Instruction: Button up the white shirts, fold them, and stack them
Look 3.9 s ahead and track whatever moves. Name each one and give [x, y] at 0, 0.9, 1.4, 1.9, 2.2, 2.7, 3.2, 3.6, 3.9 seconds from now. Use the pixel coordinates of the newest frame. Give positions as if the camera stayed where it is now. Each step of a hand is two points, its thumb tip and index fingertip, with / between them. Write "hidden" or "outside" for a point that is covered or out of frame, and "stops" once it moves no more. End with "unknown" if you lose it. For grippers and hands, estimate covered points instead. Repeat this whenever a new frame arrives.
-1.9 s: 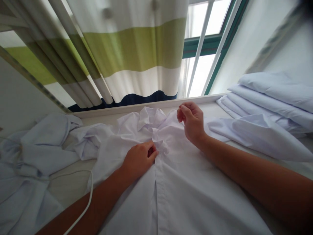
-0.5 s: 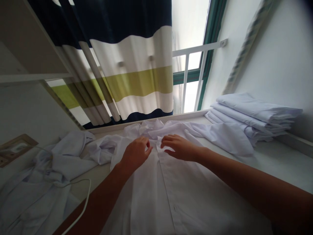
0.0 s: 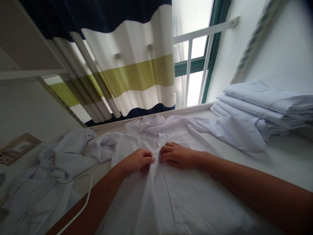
white button-up shirt: [161, 164] [165, 158] [164, 160] [165, 161] [165, 161] stops
left hand: [155, 161]/[151, 163] [163, 153]/[159, 159] [165, 154]/[161, 160] [167, 156]/[161, 162] [167, 156]/[163, 162] [167, 157]/[163, 163] [169, 162]/[166, 163] stops
right hand: [168, 162]/[162, 163] [168, 155]/[164, 156] [166, 156]/[164, 156] [167, 158]/[166, 158] stops

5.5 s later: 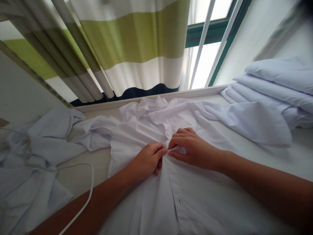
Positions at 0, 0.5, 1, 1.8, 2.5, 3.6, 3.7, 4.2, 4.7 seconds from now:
left hand: [169, 149]/[166, 158] [170, 147]/[166, 154] [170, 145]/[165, 155] [172, 148]/[165, 156] [173, 151]/[168, 161] [173, 153]/[169, 162] [173, 153]/[168, 162] [173, 154]/[168, 161] [174, 155]/[168, 162]

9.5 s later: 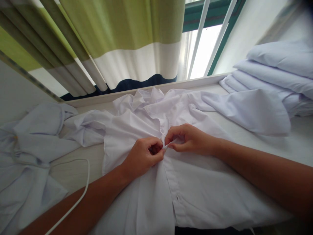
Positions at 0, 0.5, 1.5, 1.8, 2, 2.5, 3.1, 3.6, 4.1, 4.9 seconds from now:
right hand: [172, 147]/[167, 146] [173, 146]/[167, 147] [172, 147]/[168, 147] [172, 147]/[170, 148] [172, 147]/[170, 148] [169, 144]/[170, 144] [169, 148]/[170, 147] [170, 150]/[171, 150] [171, 150]/[172, 150] [170, 148]/[170, 148]

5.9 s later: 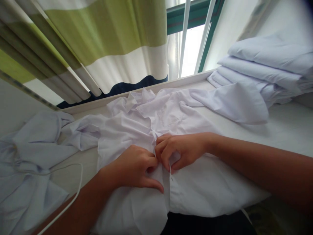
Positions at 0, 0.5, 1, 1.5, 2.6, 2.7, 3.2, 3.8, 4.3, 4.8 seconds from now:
left hand: [161, 184]/[147, 175] [151, 144]/[151, 148] [158, 148]/[156, 149] [156, 149]/[141, 150] [159, 146]/[156, 152] [158, 145]/[156, 150] [158, 148]/[159, 147] [163, 155]/[160, 156] [165, 158]/[164, 156] [164, 157]/[163, 153]
right hand: [173, 174]/[172, 174] [173, 165]/[170, 159] [156, 155]/[155, 154] [154, 153]/[150, 149] [155, 145]/[153, 143] [161, 147]/[154, 140] [175, 157]/[172, 159] [162, 150]/[161, 150] [162, 150]/[160, 151] [166, 149]/[167, 149]

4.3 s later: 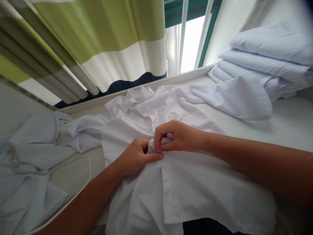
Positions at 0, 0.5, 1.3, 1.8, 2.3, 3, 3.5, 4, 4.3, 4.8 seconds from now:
left hand: [164, 158]/[163, 155] [163, 156]/[162, 152] [162, 153]/[160, 155] [160, 147]/[159, 148] [160, 146]/[159, 148] [158, 144]/[159, 144] [159, 148]/[160, 151] [157, 146]/[160, 147] [158, 148]/[161, 148] [161, 154]/[162, 152]
right hand: [160, 149]/[159, 151] [165, 148]/[166, 148] [165, 148]/[166, 150] [166, 146]/[162, 146] [164, 146]/[161, 146] [161, 147]/[159, 143] [160, 150]/[159, 147] [162, 147]/[158, 148] [161, 147]/[160, 147] [161, 146]/[162, 150]

